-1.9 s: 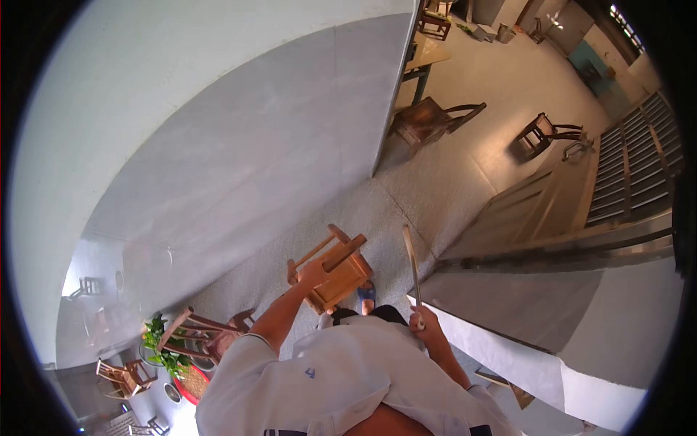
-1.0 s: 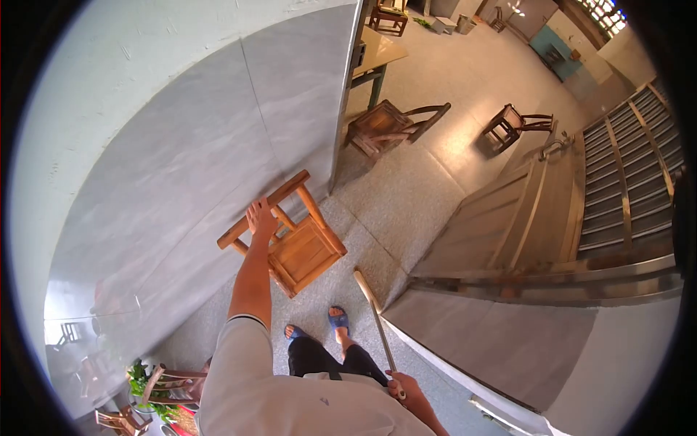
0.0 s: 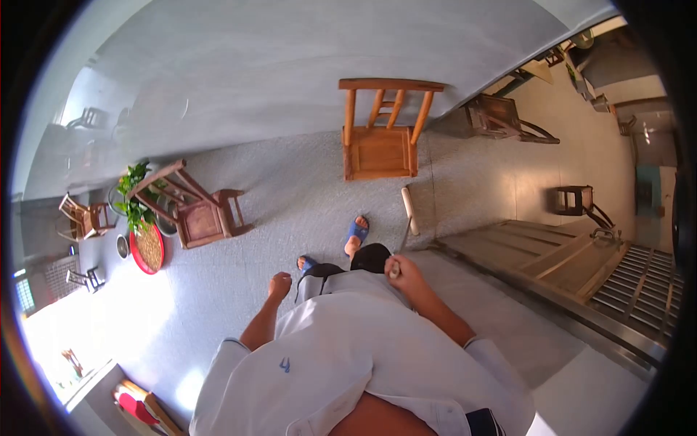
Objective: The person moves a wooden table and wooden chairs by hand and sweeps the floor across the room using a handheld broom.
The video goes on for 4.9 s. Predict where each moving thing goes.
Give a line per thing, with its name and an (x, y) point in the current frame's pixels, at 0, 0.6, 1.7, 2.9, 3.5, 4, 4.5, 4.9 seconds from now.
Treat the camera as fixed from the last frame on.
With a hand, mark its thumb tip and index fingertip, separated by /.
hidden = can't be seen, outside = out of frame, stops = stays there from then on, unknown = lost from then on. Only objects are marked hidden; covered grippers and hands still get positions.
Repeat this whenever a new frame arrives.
broom with metal handle: (406, 232) (267, 270) (247, 225) (236, 318) (230, 330) (250, 316) (244, 313) (230, 311)
dark reddish-brown wooden chair: (194, 210) (194, 210) (194, 210) (194, 210) (194, 210) (177, 214) (187, 224) (221, 195)
left hand: (290, 279)/(290, 278) (273, 333)/(274, 331) (282, 314)/(286, 309) (267, 314)/(273, 311) (240, 338)/(242, 336) (269, 327)/(271, 323) (256, 322)/(254, 319) (240, 321)/(244, 319)
right hand: (392, 258)/(393, 258) (285, 281)/(289, 282) (278, 206)/(279, 212) (256, 303)/(258, 306) (212, 238)/(214, 238) (176, 172)/(175, 160) (190, 205)/(191, 201) (235, 169)/(237, 164)

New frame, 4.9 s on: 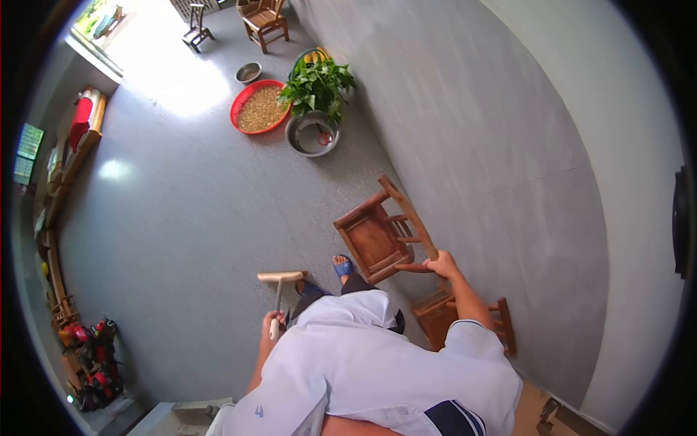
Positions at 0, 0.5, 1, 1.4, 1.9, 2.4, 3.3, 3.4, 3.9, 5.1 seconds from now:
broom with metal handle: (279, 294) (295, 275) (327, 248) (379, 229) (350, 244) (306, 241) (275, 224) (263, 227) (310, 234) (287, 193)
dark reddish-brown wooden chair: (384, 234) (429, 268) (435, 262) stops
left hand: (276, 312)/(280, 314) (283, 299)/(288, 302) (323, 274)/(325, 283) (346, 261)/(351, 263) (270, 352)/(270, 352) (282, 329)/(280, 327) (277, 334)/(280, 332) (275, 329)/(278, 327) (266, 326)/(269, 324) (279, 304)/(279, 304)
right hand: (429, 264)/(431, 259) (483, 291)/(486, 290) (397, 267)/(390, 274) (383, 259)/(385, 264) (320, 277)/(320, 275) (339, 251)/(339, 254) (280, 259)/(283, 258) (280, 250)/(284, 250) (305, 257)/(309, 257) (274, 200)/(278, 196)

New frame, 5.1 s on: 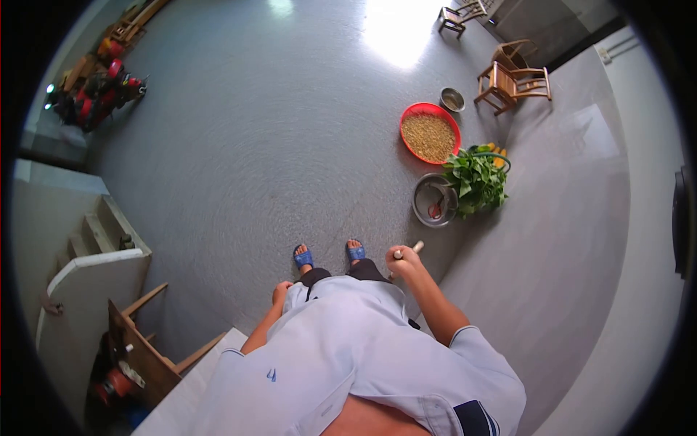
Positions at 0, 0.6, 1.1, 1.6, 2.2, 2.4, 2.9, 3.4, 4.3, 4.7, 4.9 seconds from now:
broom with metal handle: (408, 255) (336, 213) (292, 349) (318, 310) (281, 340) (269, 367) (259, 308) (248, 258) (215, 312) (224, 274) (193, 304)
left hand: (293, 288)/(292, 286) (329, 324)/(327, 323) (353, 360)/(352, 358) (349, 363)/(348, 361) (342, 368)/(342, 366) (343, 370)/(343, 368) (327, 366)/(328, 363) (282, 355)/(283, 351) (252, 367)/(254, 365) (251, 356)/(253, 355) (249, 359)/(251, 359)
right hand: (395, 245)/(401, 248) (356, 247)/(364, 246) (319, 344)/(324, 341) (352, 281)/(354, 285) (312, 340)/(315, 340) (290, 356)/(293, 355) (282, 278)/(282, 285) (273, 273)/(275, 273) (236, 296)/(237, 301) (240, 287)/(241, 290) (216, 324)/(218, 325)

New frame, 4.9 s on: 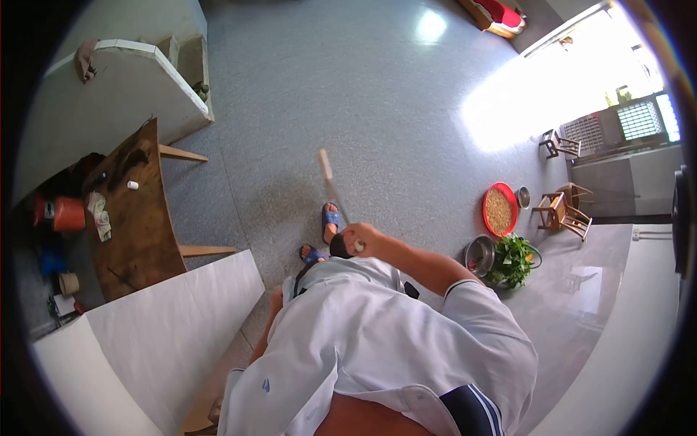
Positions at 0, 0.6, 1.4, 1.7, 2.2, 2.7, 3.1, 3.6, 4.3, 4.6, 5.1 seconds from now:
broom with metal handle: (335, 193) (245, 213) (320, 145) (242, 168) (239, 164) (279, 122) (208, 133) (294, 107) (223, 91) (199, 106) (265, 74)
left hand: (286, 291)/(286, 292) (284, 301)/(284, 303) (267, 234)/(268, 231) (257, 239)/(257, 239) (229, 243)/(229, 244) (236, 216)/(238, 216) (230, 229)/(230, 232) (239, 207)/(239, 210) (219, 176)/(220, 178) (206, 177)/(208, 179) (195, 161)/(196, 165)
right hand: (345, 230)/(351, 232) (272, 214)/(277, 213) (334, 179)/(339, 181) (262, 184)/(268, 182) (272, 163)/(272, 164) (283, 153)/(287, 151) (229, 142)/(234, 140) (333, 111)/(330, 113) (240, 105)/(245, 102) (218, 110)/(221, 107) (293, 79)/(293, 78)

